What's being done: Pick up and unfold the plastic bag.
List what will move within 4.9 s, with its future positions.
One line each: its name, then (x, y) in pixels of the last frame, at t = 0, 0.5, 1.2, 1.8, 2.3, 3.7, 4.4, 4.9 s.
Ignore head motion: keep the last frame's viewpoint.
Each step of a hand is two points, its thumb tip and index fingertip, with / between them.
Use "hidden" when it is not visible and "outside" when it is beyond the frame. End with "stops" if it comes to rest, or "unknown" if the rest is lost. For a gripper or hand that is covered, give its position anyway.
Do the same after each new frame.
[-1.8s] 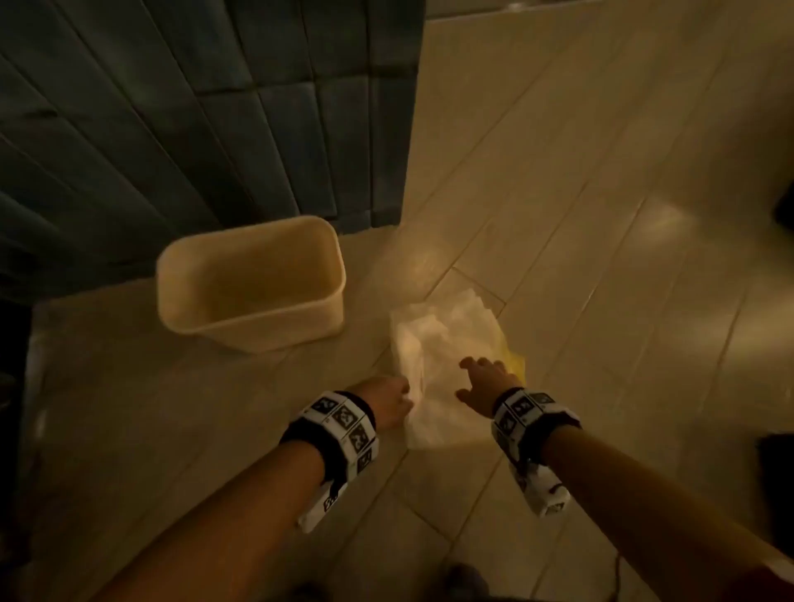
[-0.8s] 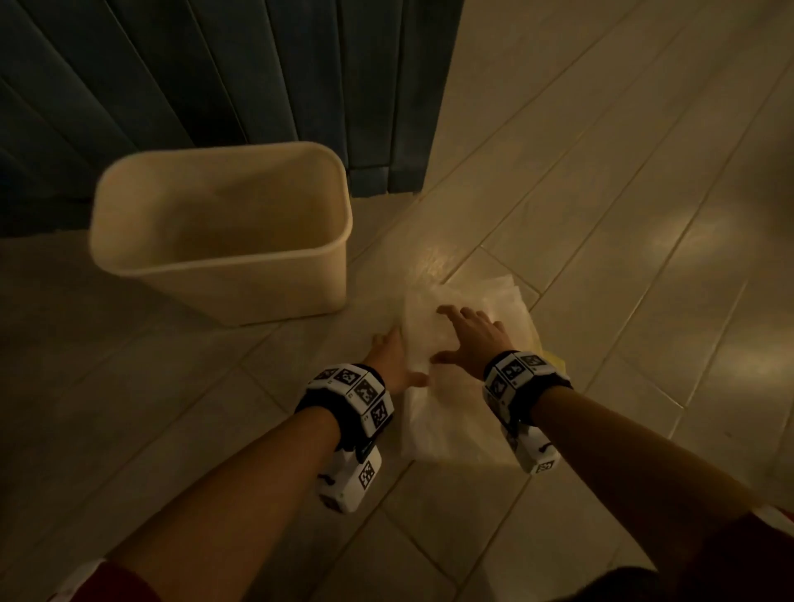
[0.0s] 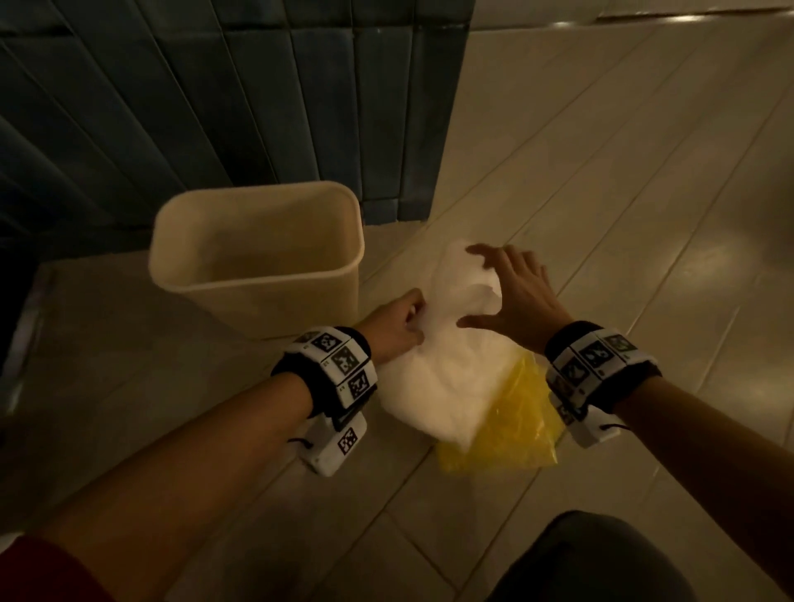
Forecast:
translucent white plastic bag: (449, 357) (434, 378) (347, 288) (211, 262) (44, 259) hidden hidden (4, 211)
left hand: (423, 336)/(425, 319) (406, 326)/(412, 282) (242, 264)/(243, 222) outside/(162, 234) (99, 177)/(106, 97) (157, 104)/outside (130, 78)/outside outside
right hand: (454, 322)/(468, 248) (445, 289)/(440, 270) (442, 135)/(448, 152) (401, 50)/(398, 81) outside/(246, 89) unknown

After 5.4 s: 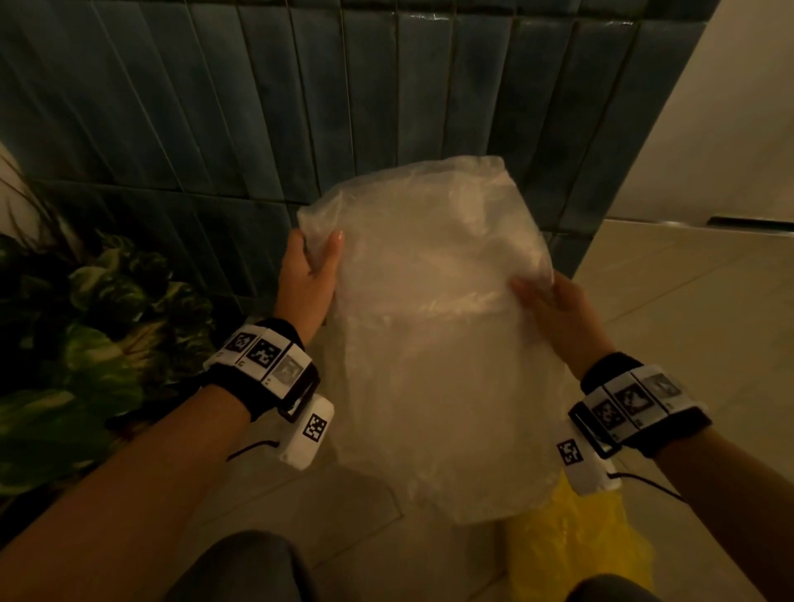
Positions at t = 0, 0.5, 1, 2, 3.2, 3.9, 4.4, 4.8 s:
translucent white plastic bag: (434, 335) (426, 321) (409, 311) (446, 358) (434, 357) (439, 373) (409, 344) (406, 345)
left hand: (340, 230)/(321, 218) (326, 255)/(325, 263) (295, 254)/(299, 253) (450, 303)/(420, 178) (389, 245)/(385, 246) (379, 346)/(374, 329) (407, 310)/(402, 291) (368, 277)/(373, 282)
right hand: (516, 278)/(509, 271) (519, 266)/(513, 273) (507, 291)/(506, 279) (460, 276)/(457, 276) (465, 239)/(493, 183) (522, 196)/(514, 235) (417, 323)/(410, 262) (481, 290)/(471, 282)

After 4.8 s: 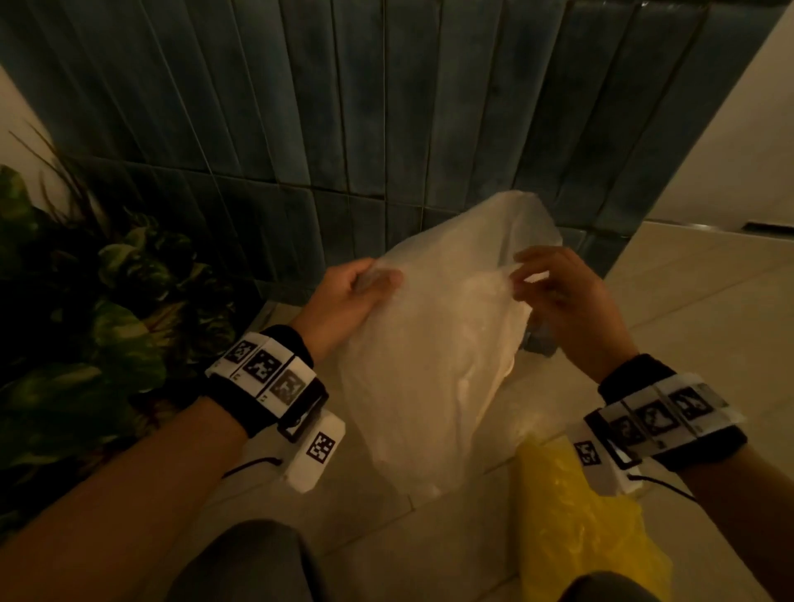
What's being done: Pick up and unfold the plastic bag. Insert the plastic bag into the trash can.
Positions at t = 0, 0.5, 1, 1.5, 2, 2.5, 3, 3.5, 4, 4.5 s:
translucent white plastic bag: (437, 341) (471, 363) (462, 412) (461, 374) (454, 371) (379, 341) (424, 347) (464, 383) (493, 381) (471, 391)
left hand: (401, 269)/(405, 274) (354, 263)/(355, 251) (515, 389)/(495, 318) (340, 321)/(326, 294) (458, 288)/(458, 237) (357, 227)/(343, 240) (400, 233)/(393, 247) (439, 315)/(433, 294) (354, 336)/(350, 322) (383, 321)/(372, 319)
right hand: (518, 288)/(509, 280) (624, 302)/(582, 305) (499, 322)/(500, 315) (573, 305)/(551, 309) (494, 323)/(490, 287) (539, 319)/(533, 328) (537, 225)/(598, 164) (509, 219)/(520, 233) (607, 239)/(602, 255) (543, 278)/(549, 268)

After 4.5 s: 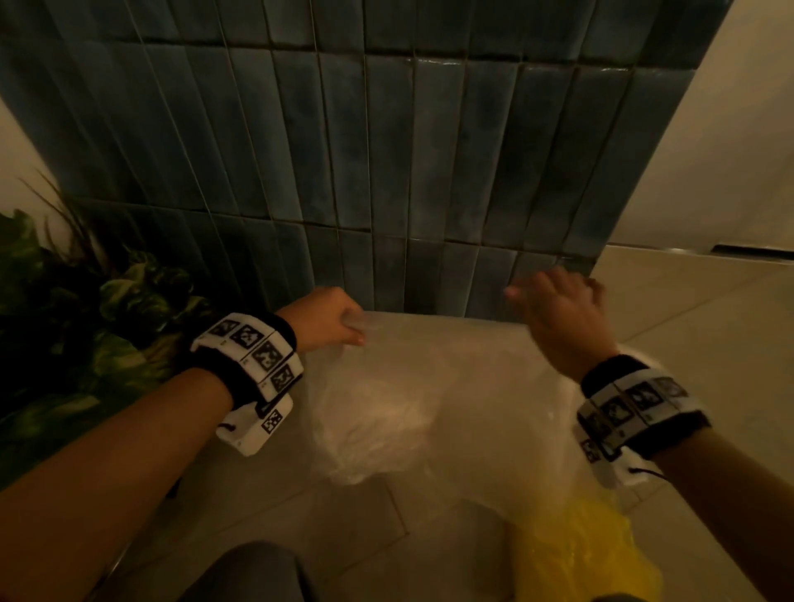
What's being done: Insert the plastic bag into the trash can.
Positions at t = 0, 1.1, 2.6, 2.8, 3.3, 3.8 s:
translucent white plastic bag: (453, 403) (464, 369) (419, 404) (402, 387) (401, 396) (416, 426)
left hand: (370, 341)/(359, 340) (374, 361)/(377, 339) (380, 318)/(384, 306) (339, 285)/(344, 280) (361, 279)/(358, 295) (355, 379)/(342, 369)
right hand: (510, 297)/(517, 289) (509, 262)/(505, 278) (468, 277)/(450, 274) (511, 246)/(495, 251) (551, 232)/(536, 242) (560, 258)/(554, 258)

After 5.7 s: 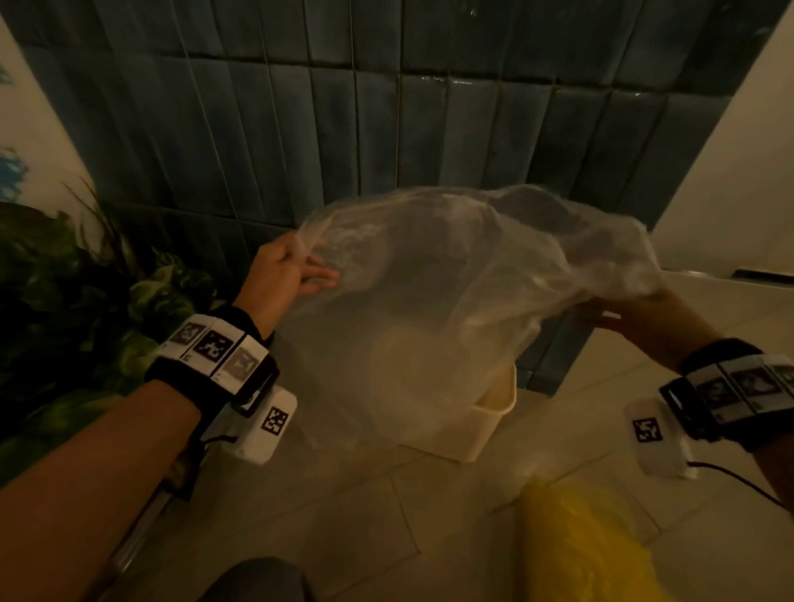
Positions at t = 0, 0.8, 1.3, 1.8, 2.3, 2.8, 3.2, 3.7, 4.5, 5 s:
translucent white plastic bag: (428, 304) (388, 358) (378, 380) (393, 367) (426, 343) (430, 369) (430, 372) (426, 375) (404, 375) (428, 368)
left hand: (306, 253)/(324, 244) (261, 263)/(271, 287) (389, 278)/(385, 245) (330, 297)/(328, 311) (342, 307)/(344, 308) (345, 297)/(344, 320) (326, 307)/(337, 306) (322, 264)/(347, 264) (275, 263)/(295, 282) (276, 313)/(279, 326)
right hand: (587, 292)/(591, 277) (494, 300)/(498, 307) (466, 272)/(458, 278) (518, 269)/(499, 275) (540, 255)/(535, 269) (546, 280)/(535, 296) (537, 280)/(520, 312) (513, 337)/(507, 367) (488, 360)/(478, 367) (518, 323)/(515, 309)

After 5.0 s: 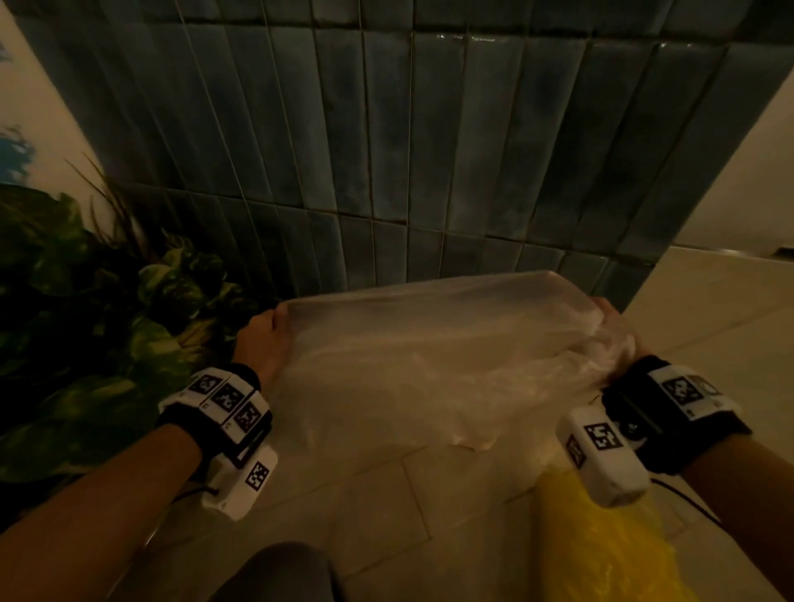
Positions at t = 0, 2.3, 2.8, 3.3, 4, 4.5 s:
translucent white plastic bag: (440, 360) (428, 310) (418, 321) (408, 332) (442, 348) (442, 362)
left hand: (281, 300)/(285, 313) (278, 252)/(283, 251) unknown
right hand: (540, 313)/(538, 297) (636, 289)/(597, 274) (640, 239)/(660, 224) (530, 302)/(516, 306) (551, 256)/(526, 260) (555, 265)/(538, 282)

